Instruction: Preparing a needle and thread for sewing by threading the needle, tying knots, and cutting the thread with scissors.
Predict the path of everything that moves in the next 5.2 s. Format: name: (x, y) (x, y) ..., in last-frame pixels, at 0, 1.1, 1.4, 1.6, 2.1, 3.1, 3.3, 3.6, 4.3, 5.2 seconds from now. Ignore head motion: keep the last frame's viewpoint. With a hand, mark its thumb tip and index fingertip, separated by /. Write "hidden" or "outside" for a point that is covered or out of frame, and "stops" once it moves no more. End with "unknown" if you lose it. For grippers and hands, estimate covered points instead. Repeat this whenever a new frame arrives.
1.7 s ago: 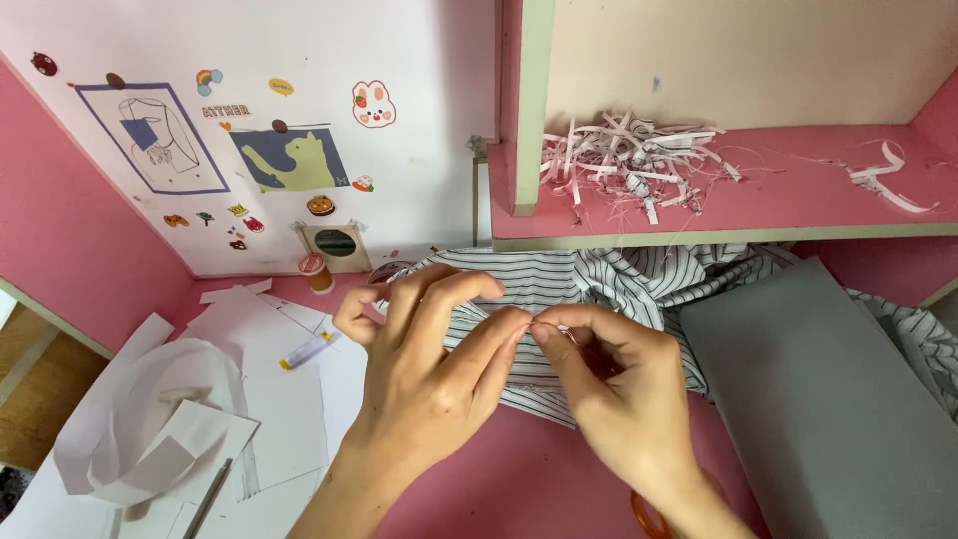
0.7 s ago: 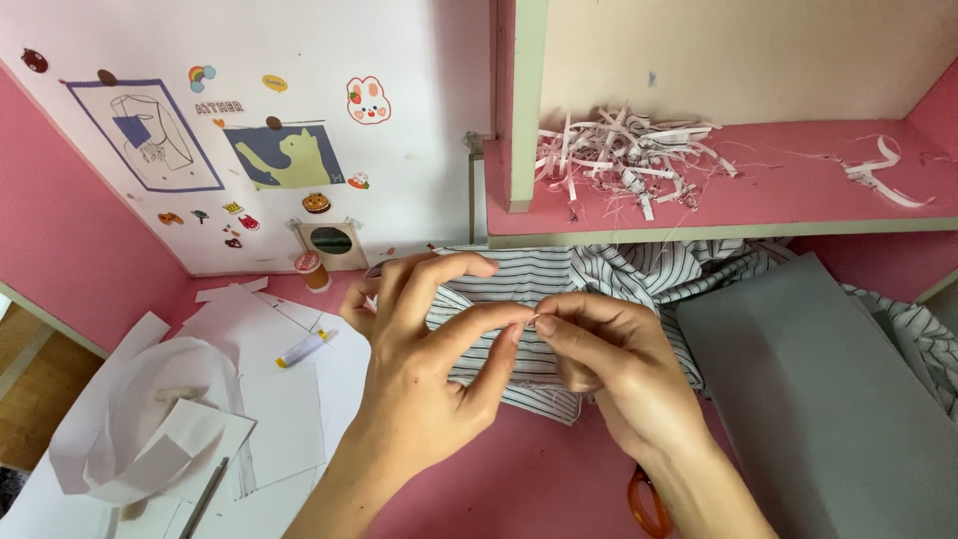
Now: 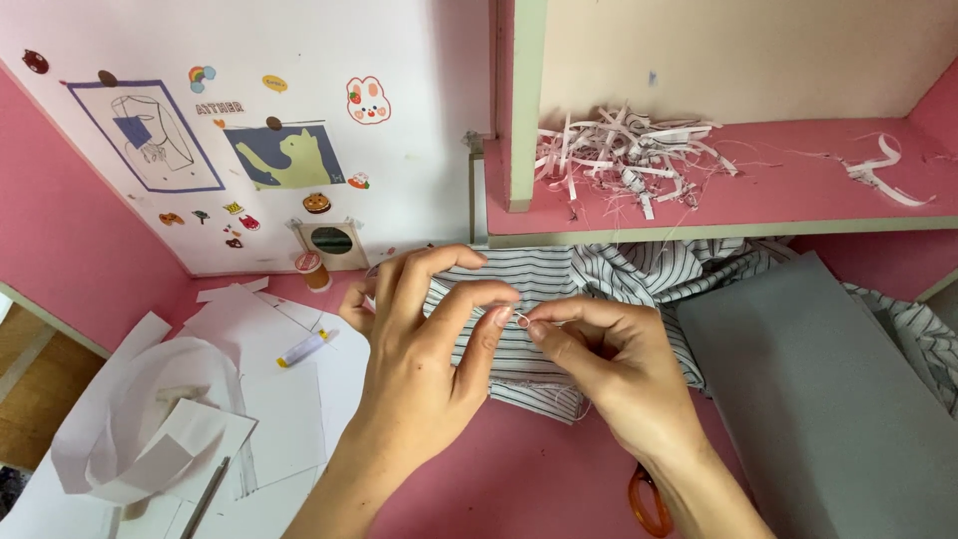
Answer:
white sewing thread: (521, 316) (554, 339) (557, 338) (559, 338) (564, 342) (559, 347) (523, 331) (529, 369) (540, 396) (548, 353)
left hand: (498, 303)/(509, 297) (562, 352)/(563, 340) (566, 357)/(566, 346) (567, 357)/(566, 346) (570, 365)/(569, 354) (562, 374)/(566, 361) (508, 329)/(523, 310) (484, 352)/(518, 335) (529, 352)/(532, 358) (551, 367)/(552, 317)
right hand: (532, 328)/(522, 323) (551, 318)/(543, 316) (555, 316)/(545, 313) (556, 315)/(550, 312) (557, 313)/(551, 307) (556, 322)/(545, 317) (548, 339)/(540, 340) (538, 369)/(531, 375) (538, 373)/(544, 384) (558, 335)/(548, 334)

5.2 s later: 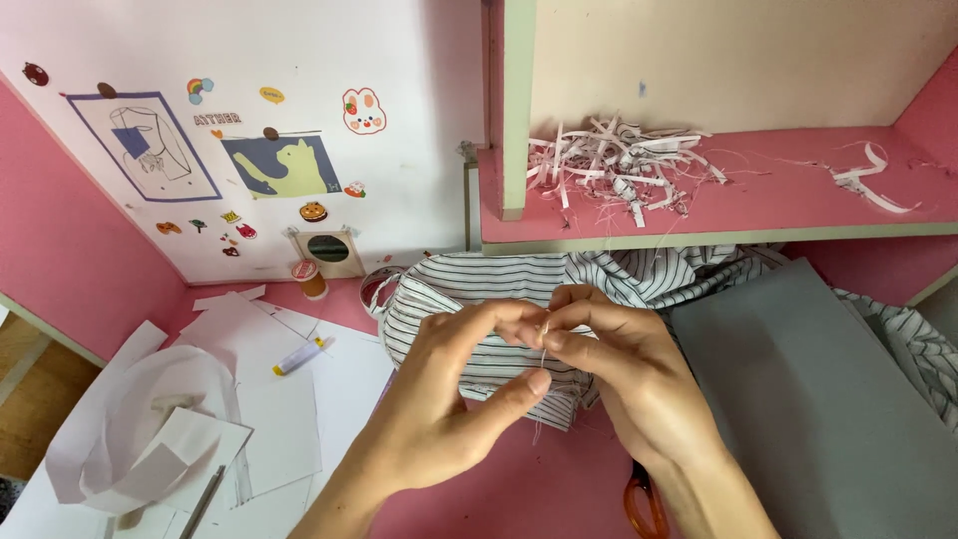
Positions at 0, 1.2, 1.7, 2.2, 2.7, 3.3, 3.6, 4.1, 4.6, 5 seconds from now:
white sewing thread: (542, 359) (538, 330) (536, 332) (529, 346) (553, 383) (557, 358) (554, 357) (541, 331) (523, 342) (529, 344)
left hand: (545, 372)/(546, 324) (522, 326)/(532, 328) (521, 327)/(525, 337) (515, 327)/(514, 340) (515, 354)/(521, 330) (565, 370)/(564, 406) (542, 372)/(547, 393) (522, 341)/(515, 334) (504, 330)/(507, 342) (512, 339)/(513, 317)
right hand: (552, 341)/(543, 340) (543, 338)/(521, 335) (538, 340)/(514, 345) (536, 346)/(514, 360) (545, 342)/(535, 350) (564, 334)/(551, 348) (562, 338)/(550, 350) (546, 330)/(529, 340) (530, 345)/(517, 364) (534, 346)/(516, 356)

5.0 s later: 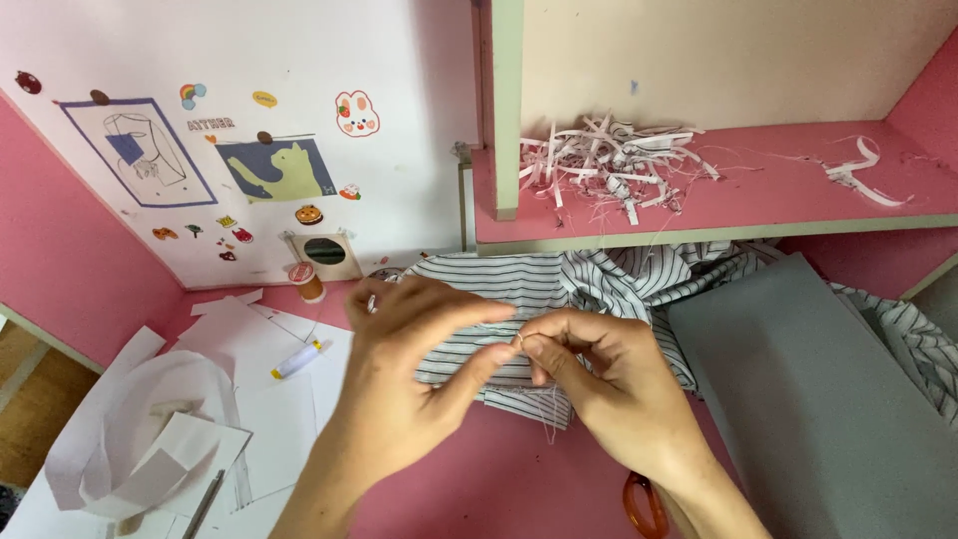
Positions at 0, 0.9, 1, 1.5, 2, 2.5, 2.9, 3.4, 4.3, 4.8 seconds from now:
white sewing thread: (522, 343) (504, 400) (475, 406) (157, 419) (485, 482) (478, 514) (488, 537) outside (453, 473) (459, 458)
orange-handled scissors: (639, 487) (639, 487) (639, 487) (639, 487) (651, 517) outside outside outside (676, 526) (676, 526)
left hand: (505, 338)/(505, 316) (308, 289)/(313, 277) (233, 265)/(237, 266) (158, 363)/(138, 341) (497, 492)/(488, 459) (478, 515)/(458, 497) (484, 534)/(465, 530) outside (449, 475)/(451, 473) (455, 457)/(454, 449)
right hand: (527, 344)/(509, 355) (673, 476)/(652, 474) (677, 492)/(655, 489) outside/(579, 501) outside/(663, 494) outside outside outside outside unknown

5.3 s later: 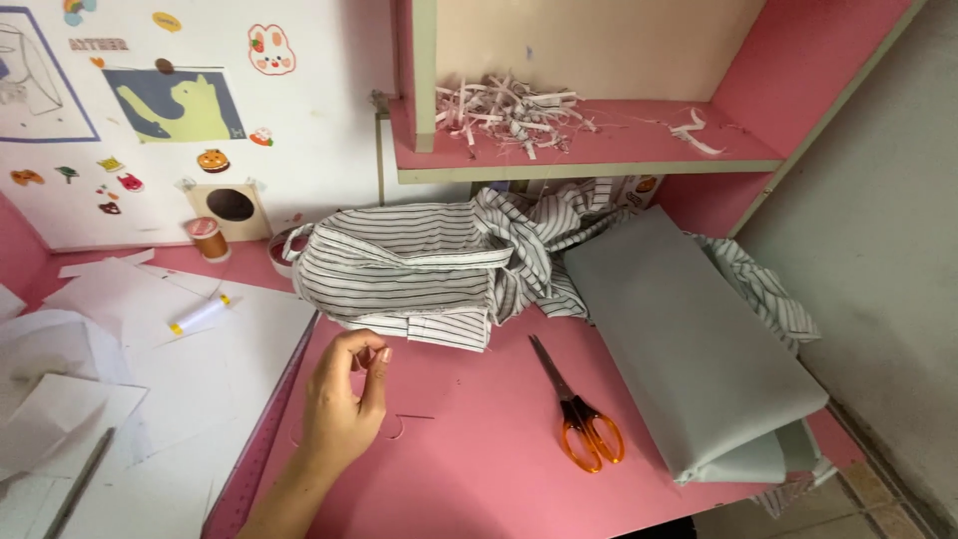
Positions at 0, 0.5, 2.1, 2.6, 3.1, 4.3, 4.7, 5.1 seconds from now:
white sewing thread: (383, 350) (383, 340) (381, 327) (371, 329) hidden (363, 398) (488, 353) (377, 423)
left hand: (384, 354)/(381, 347) (379, 344)/(377, 335) (380, 336)/(377, 324) (375, 335)/(361, 322) (360, 322)/(354, 314) (346, 319)/(344, 315) (472, 355)/(475, 346) (498, 342)/(487, 361)
right hand: (182, 471)/(186, 479) (353, 277)/(343, 297) unknown

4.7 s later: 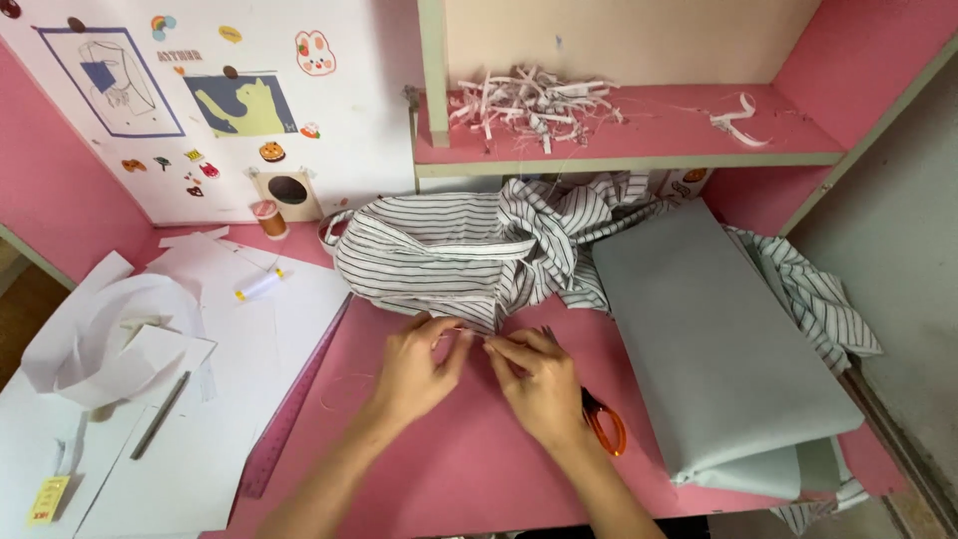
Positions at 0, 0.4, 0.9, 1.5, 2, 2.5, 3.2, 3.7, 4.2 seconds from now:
white sewing thread: (476, 335) (371, 386) (378, 384) (372, 380) (366, 388) hidden hidden hidden hidden
orange-handled scissors: (587, 401) (587, 401) (580, 397) (589, 396) (562, 384) (576, 368) (555, 362) (530, 356) (530, 356)
left hand: (461, 336)/(465, 328) (488, 326)/(479, 342) (484, 336)/(484, 346) (455, 318)/(455, 332) (441, 318)/(443, 327) (487, 207)/(502, 222) (546, 192)/(620, 101) unknown
right hand: (493, 351)/(483, 342) (498, 362)/(491, 359) (577, 416)/(583, 404) (603, 427)/(590, 395) (577, 418)/(569, 376) (573, 399)/(582, 364) (565, 362)/(567, 352) (564, 407)/(543, 391) (488, 334)/(449, 303)

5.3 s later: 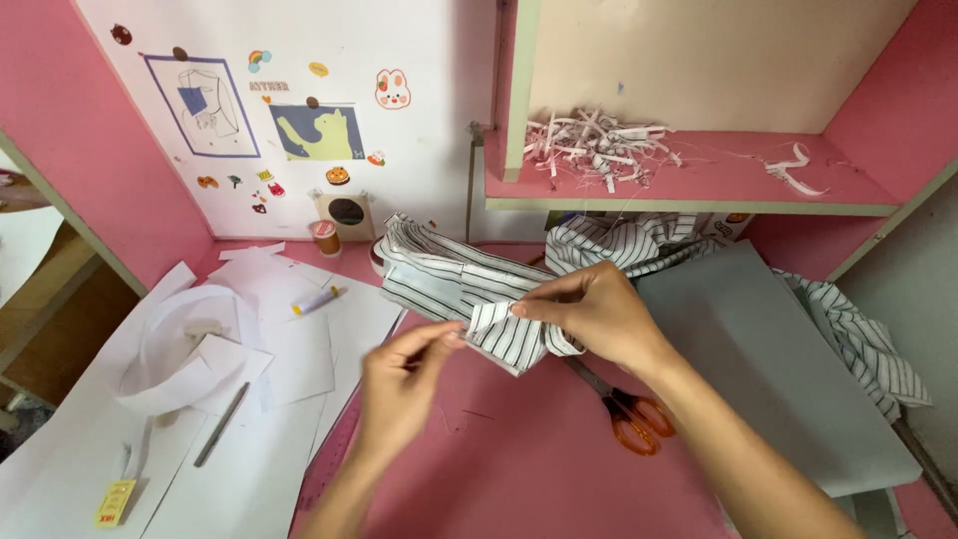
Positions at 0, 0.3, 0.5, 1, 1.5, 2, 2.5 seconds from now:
striped fabric bag: (472, 299) (491, 286) (474, 314) (477, 313) (486, 307) (484, 314) (486, 326)
left hand: (452, 339)/(457, 323) (342, 274)/(352, 263) (351, 306)/(357, 284) (476, 372)/(476, 334) (494, 365)/(491, 338) (431, 337)/(448, 346) (480, 408)/(510, 386)
right hand: (513, 310)/(515, 302) (554, 253)/(554, 253) (563, 241)/(560, 240) (547, 327)/(536, 299) (540, 342)/(518, 321) (547, 336)/(532, 314) (486, 442)/(487, 362)

